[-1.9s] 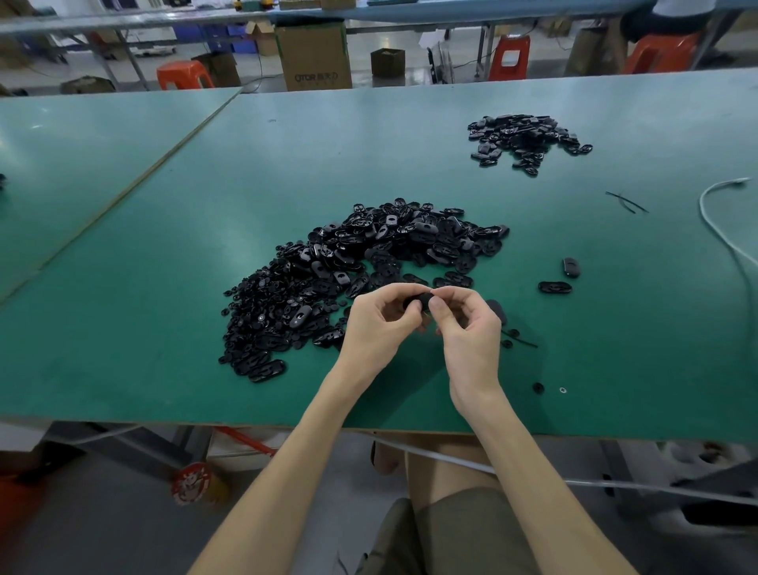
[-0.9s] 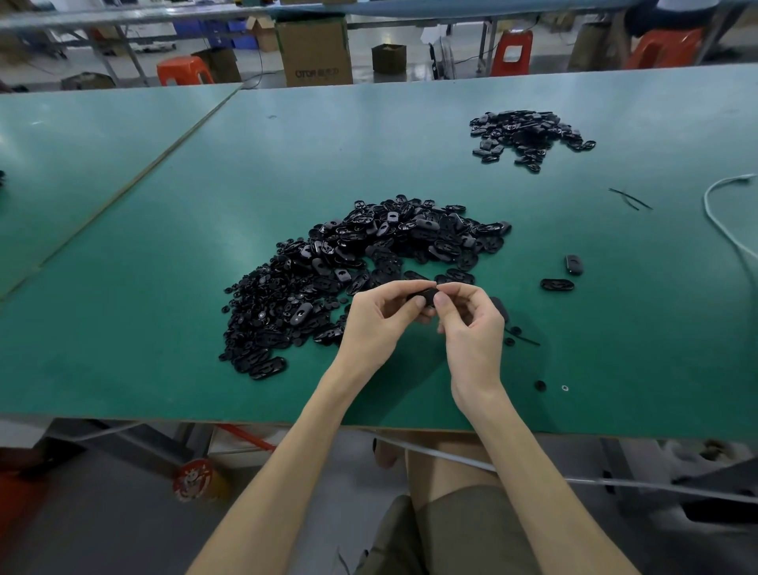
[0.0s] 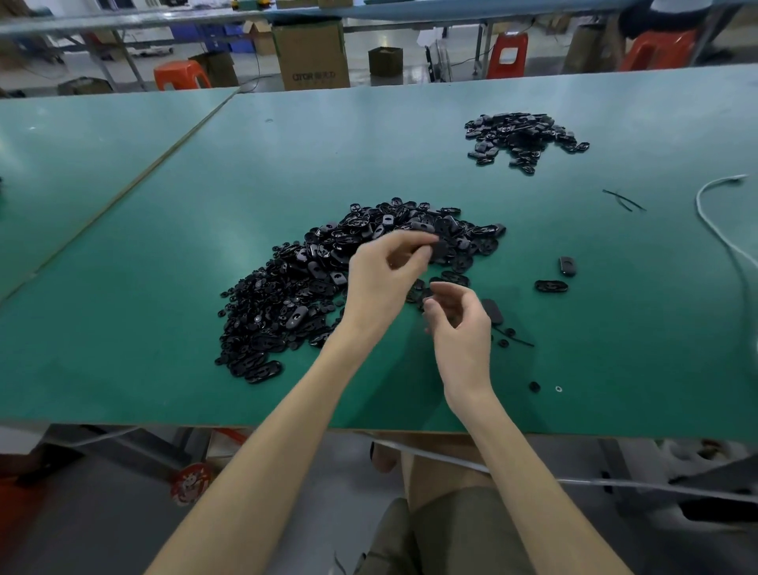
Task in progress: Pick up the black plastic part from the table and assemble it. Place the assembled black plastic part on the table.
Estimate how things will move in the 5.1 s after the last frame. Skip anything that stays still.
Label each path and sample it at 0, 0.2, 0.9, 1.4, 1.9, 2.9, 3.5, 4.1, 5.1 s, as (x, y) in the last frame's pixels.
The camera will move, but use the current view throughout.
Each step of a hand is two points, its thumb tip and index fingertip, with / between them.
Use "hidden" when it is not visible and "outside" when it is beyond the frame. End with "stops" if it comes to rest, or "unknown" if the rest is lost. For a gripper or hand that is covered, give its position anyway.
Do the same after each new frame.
black oval plastic part: (436, 249) (516, 238) (543, 272) stops
black oval plastic part: hidden hidden hidden (413, 294) (396, 298) (405, 300) (404, 302) (410, 300) (420, 294)
left hand: (423, 255)/(432, 244) (499, 238)/(502, 232) (473, 248)/(499, 233) (409, 285)/(418, 278) (389, 291)/(392, 287) (366, 299)/(371, 296) (369, 311)/(369, 307) (389, 287)/(385, 284) (405, 285)/(406, 279)
right hand: (431, 298)/(431, 286) (425, 305)/(424, 300) (414, 317)/(412, 319) (411, 310)/(405, 310) (417, 308)/(409, 307) (422, 304)/(423, 303) (421, 305)/(421, 305) (427, 302)/(427, 292) (432, 300)/(434, 294)

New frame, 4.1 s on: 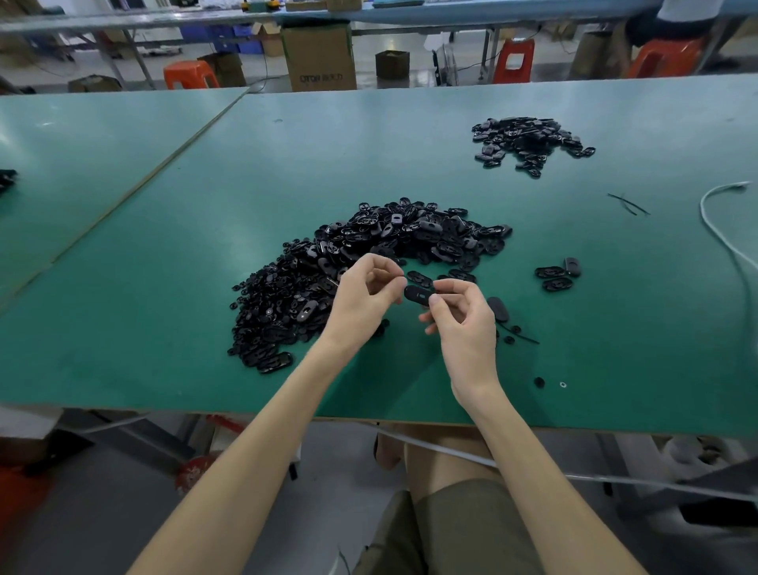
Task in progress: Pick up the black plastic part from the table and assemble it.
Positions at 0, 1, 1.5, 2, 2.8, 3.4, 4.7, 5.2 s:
black oval plastic part: (419, 295) (429, 290) (431, 288) (432, 288) stops
left hand: (399, 282)/(396, 279) (414, 281)/(416, 275) (420, 286)/(420, 282) (425, 290)/(422, 290) (421, 291)/(420, 294) (429, 297)/(424, 295) (430, 299)/(427, 292) (424, 300)/(428, 289)

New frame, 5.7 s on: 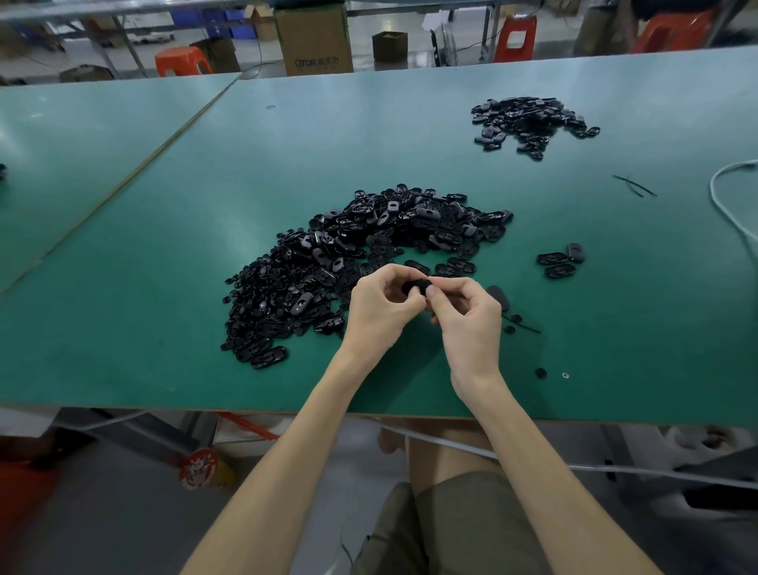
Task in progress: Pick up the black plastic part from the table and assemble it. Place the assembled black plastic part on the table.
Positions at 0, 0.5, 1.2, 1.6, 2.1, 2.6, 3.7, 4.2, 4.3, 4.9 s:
black oval plastic part: (418, 287) (424, 284) (428, 284) (429, 283) (428, 283) (518, 233) (577, 269) stops
left hand: (413, 292)/(421, 282) (417, 291)/(421, 278) (419, 291)/(424, 279) (419, 292)/(424, 277) (419, 290)/(427, 275) (507, 236)/(513, 231) (364, 280)/(366, 273) (370, 275)/(366, 271) (360, 272)/(366, 263) (397, 269)/(405, 260)
right hand: (431, 290)/(428, 286) (438, 288)/(436, 283) (441, 288)/(439, 285) (442, 287)/(440, 282) (441, 287)/(440, 281) (435, 297)/(432, 288) (400, 309)/(394, 296) (395, 317)/(385, 310) (394, 318)/(387, 315) (419, 289)/(411, 293)

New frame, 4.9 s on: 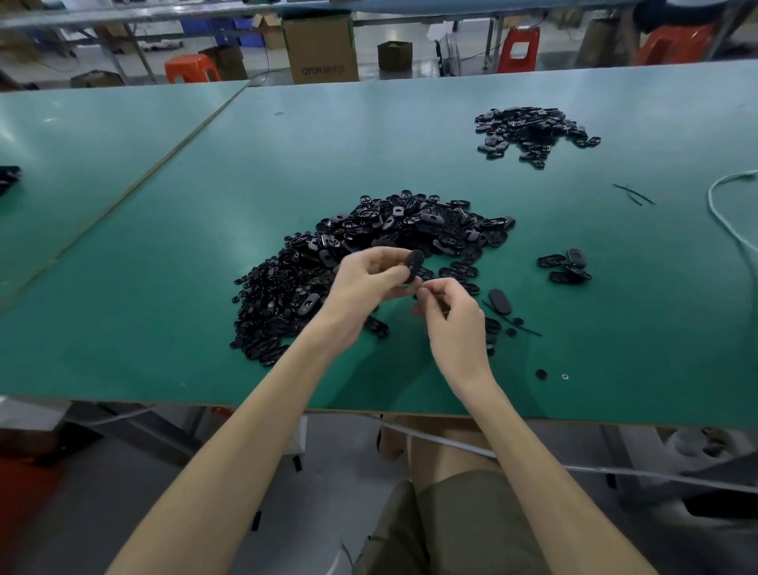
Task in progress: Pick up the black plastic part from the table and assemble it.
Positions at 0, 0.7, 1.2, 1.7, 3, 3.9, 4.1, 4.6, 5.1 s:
black oval plastic part: (412, 266) (405, 274) (409, 276) (406, 286) (416, 292) (419, 291) (421, 293) (424, 294) (412, 297)
left hand: (402, 271)/(409, 262) (403, 284)/(407, 267) (417, 293)/(413, 259) (411, 289)/(397, 284) (412, 283)/(412, 286) (412, 284)/(422, 283) (414, 288)/(423, 287) (421, 298)/(425, 291) (411, 301)/(422, 295)
right hand: (423, 290)/(415, 295) (439, 288)/(433, 288) (439, 286)/(435, 284) (435, 286)/(431, 283) (429, 291)/(425, 288) (430, 289)/(431, 283) (430, 291)/(430, 284) (430, 285)/(434, 283) (423, 293)/(427, 289)

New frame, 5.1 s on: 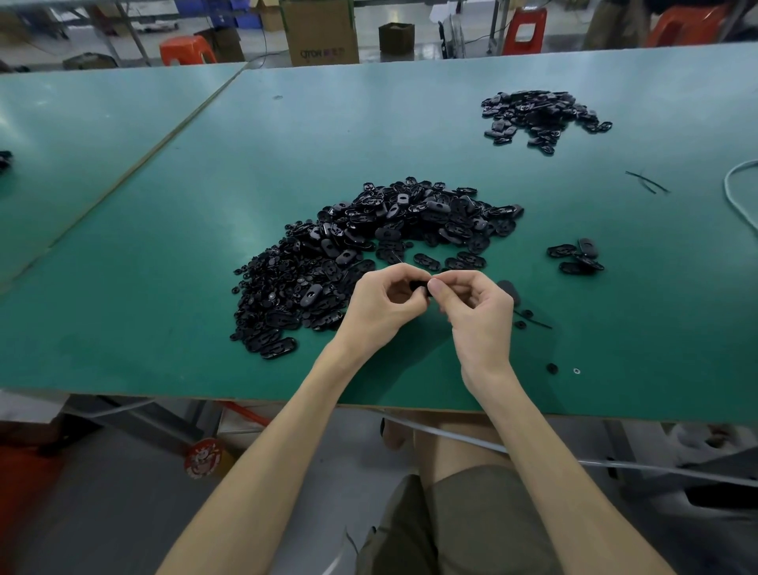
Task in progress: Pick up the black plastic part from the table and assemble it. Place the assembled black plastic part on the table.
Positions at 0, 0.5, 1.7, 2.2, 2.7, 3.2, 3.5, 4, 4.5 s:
black oval plastic part: (420, 288) (420, 287) (442, 280) (561, 237) (591, 298) stops
left hand: (418, 292)/(429, 285) (419, 293)/(430, 288) (432, 281)/(442, 271) (542, 241)/(549, 234) (489, 242)/(518, 238) (379, 274)/(377, 269) (377, 262)/(381, 252) (391, 257)/(395, 255) (398, 263)/(394, 264)
right hand: (430, 284)/(435, 280) (430, 283)/(435, 280) (461, 271)/(458, 264) (450, 286)/(450, 276) (439, 297)/(436, 293) (442, 291)/(438, 280) stops

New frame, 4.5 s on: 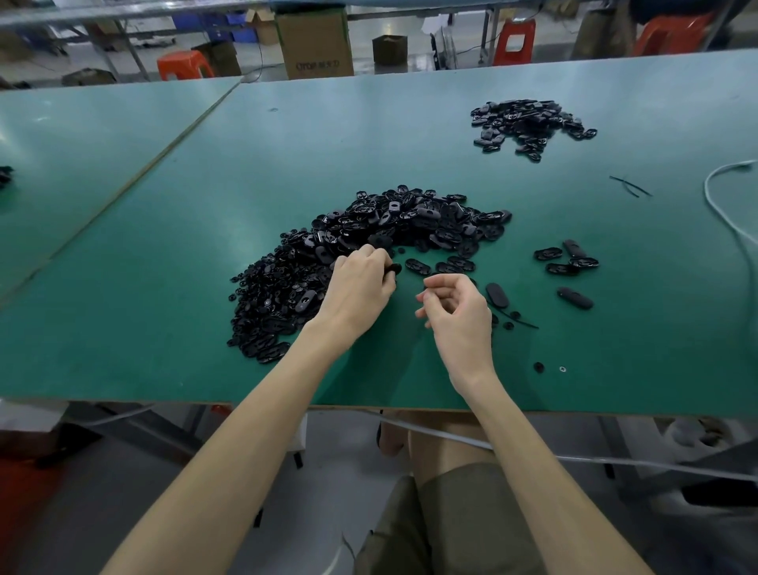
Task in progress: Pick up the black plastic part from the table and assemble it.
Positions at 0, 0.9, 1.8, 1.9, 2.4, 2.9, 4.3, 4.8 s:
black oval plastic part: (392, 269) (415, 268) (430, 272) (429, 273) (421, 274) (404, 275) (435, 276) (434, 276)
left hand: (389, 268)/(385, 269) (415, 271)/(421, 277) (426, 287)/(436, 264) (429, 286)/(437, 267) (420, 280)/(423, 275) (414, 282)/(415, 281) (430, 289)/(431, 284) (429, 287)/(430, 282)
right hand: (431, 295)/(427, 285) (432, 279)/(432, 278) (445, 281)/(441, 274) (445, 281)/(441, 272) (436, 284)/(438, 275) (435, 280)/(438, 281) (447, 277)/(448, 274) (442, 277)/(443, 274)

